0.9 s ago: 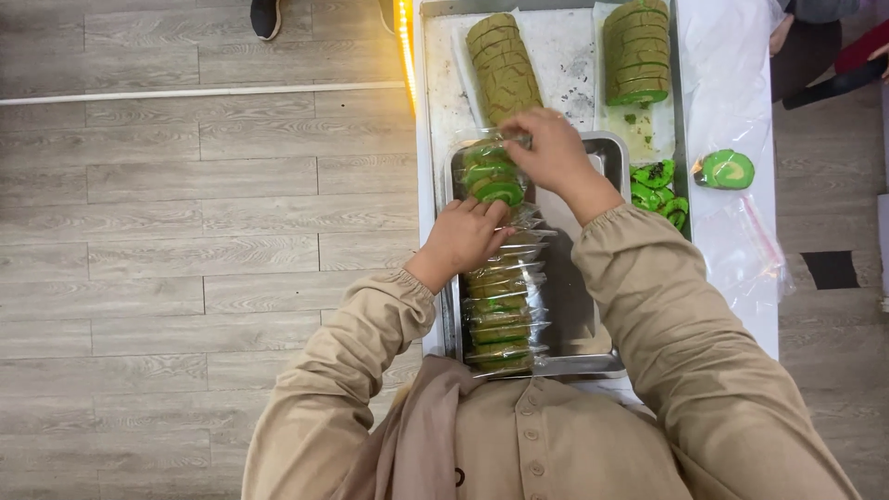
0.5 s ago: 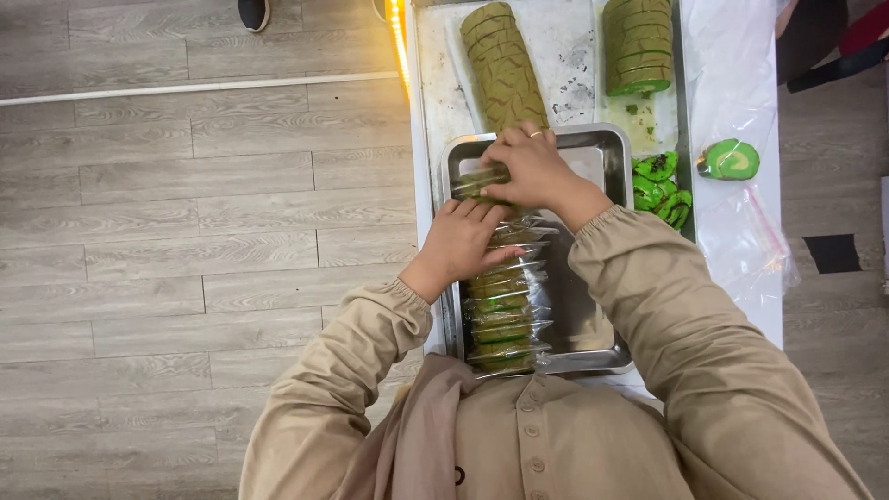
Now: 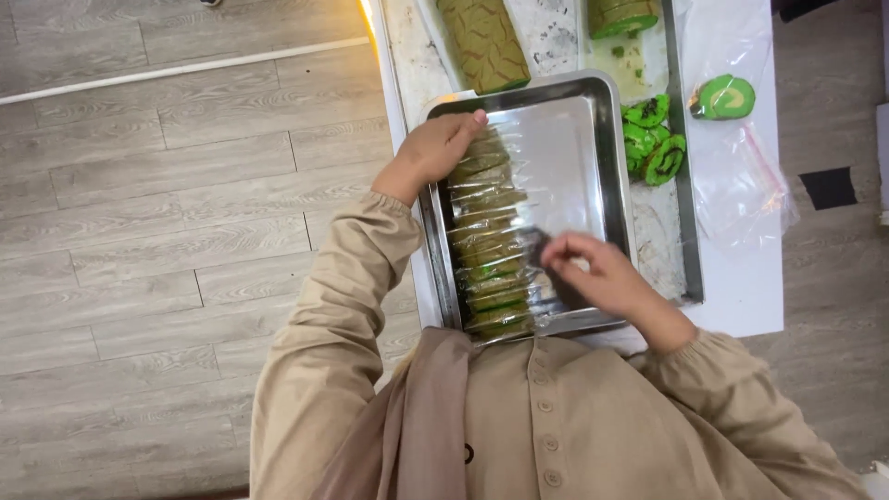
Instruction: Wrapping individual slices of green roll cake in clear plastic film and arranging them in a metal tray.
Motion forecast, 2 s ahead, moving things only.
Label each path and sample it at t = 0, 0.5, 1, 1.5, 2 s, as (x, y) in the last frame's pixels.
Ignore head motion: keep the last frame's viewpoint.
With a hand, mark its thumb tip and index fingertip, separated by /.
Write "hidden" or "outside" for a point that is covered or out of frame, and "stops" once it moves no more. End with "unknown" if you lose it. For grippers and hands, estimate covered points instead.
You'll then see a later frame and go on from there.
row of plastic-wrapped green roll cake slices: (488, 233) (489, 239) (486, 210) (482, 198) (482, 193)
left hand: (483, 106)/(480, 117) (493, 114)/(484, 122) (505, 102)/(491, 99) (419, 148)/(410, 111) (420, 142)/(416, 103)
right hand: (552, 265)/(540, 256) (536, 360)/(512, 353) (510, 347)/(491, 316) (564, 157)/(552, 128) (563, 120)/(527, 81)

